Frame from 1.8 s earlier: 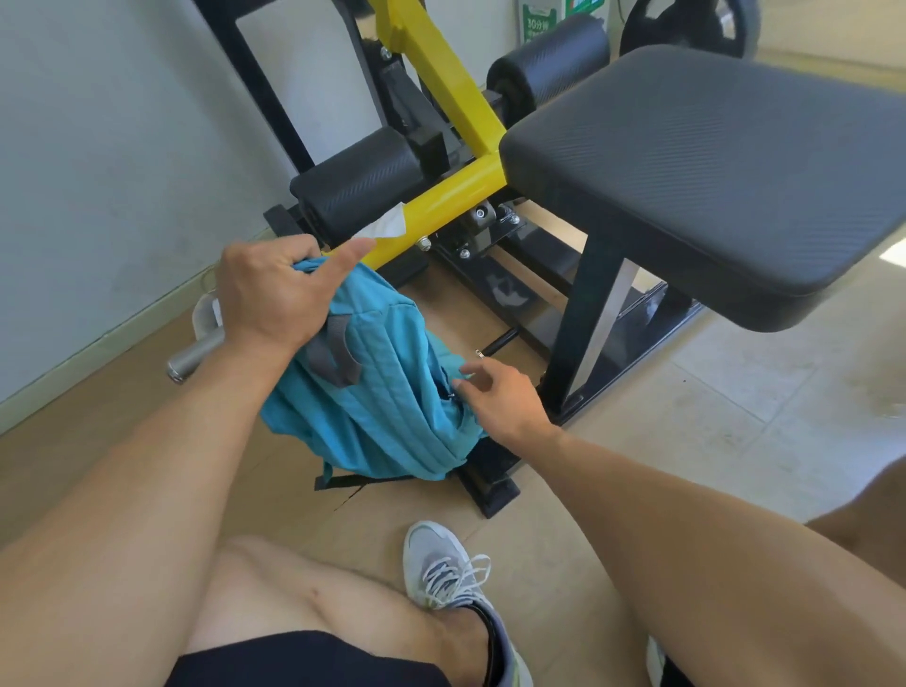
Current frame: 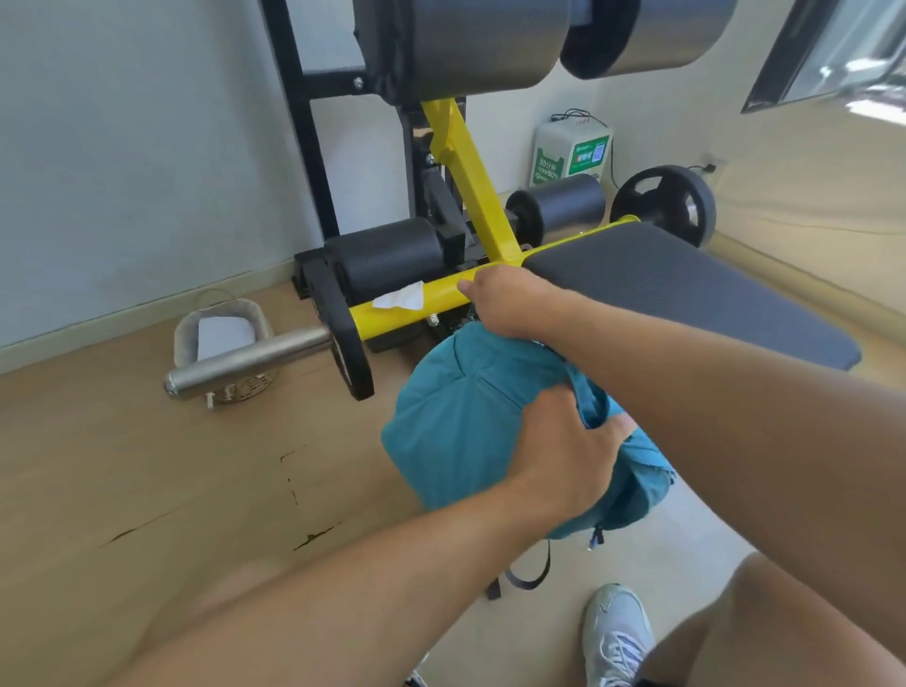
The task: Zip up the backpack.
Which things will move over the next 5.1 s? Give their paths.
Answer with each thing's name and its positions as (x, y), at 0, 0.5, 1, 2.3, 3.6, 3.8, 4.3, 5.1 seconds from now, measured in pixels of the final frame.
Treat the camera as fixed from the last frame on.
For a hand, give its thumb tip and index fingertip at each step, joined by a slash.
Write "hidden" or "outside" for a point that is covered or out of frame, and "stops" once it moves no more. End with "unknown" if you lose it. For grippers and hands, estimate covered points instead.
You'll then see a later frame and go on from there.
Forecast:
teal backpack: (503, 425) (470, 429) (507, 424) (424, 410) (461, 402) (432, 410) (383, 396) (333, 474)
right hand: (488, 293)/(472, 277) (437, 325)/(453, 328) (449, 281)/(476, 300) (460, 231)/(464, 267) (475, 219)/(465, 257) (495, 269)/(480, 297) (489, 377)/(486, 378) (336, 409)/(322, 397)

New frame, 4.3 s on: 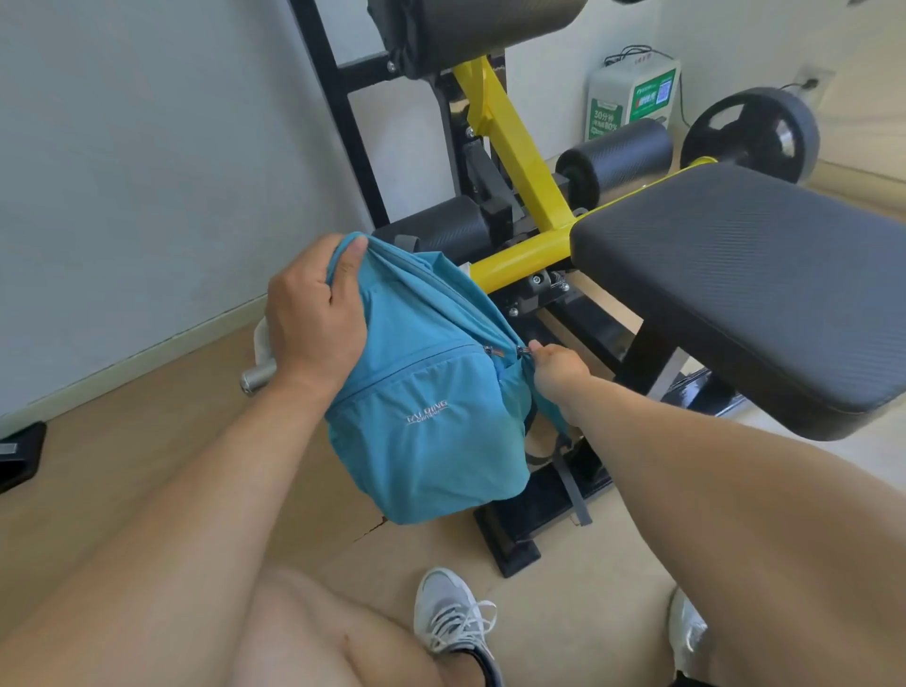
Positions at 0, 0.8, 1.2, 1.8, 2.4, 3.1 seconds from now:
teal backpack: (429, 385) (383, 465) (349, 469) (344, 437) (364, 430) (363, 436)
left hand: (353, 235)/(351, 274) (337, 403)/(323, 328) (272, 406)/(281, 395) (295, 388)/(290, 390) (293, 372)/(286, 377) (334, 369)/(285, 338)
right hand: (543, 358)/(540, 358) (381, 401)/(368, 390) (339, 383)/(325, 380) (370, 368)/(367, 350) (372, 357)/(375, 352) (386, 363)/(377, 327)

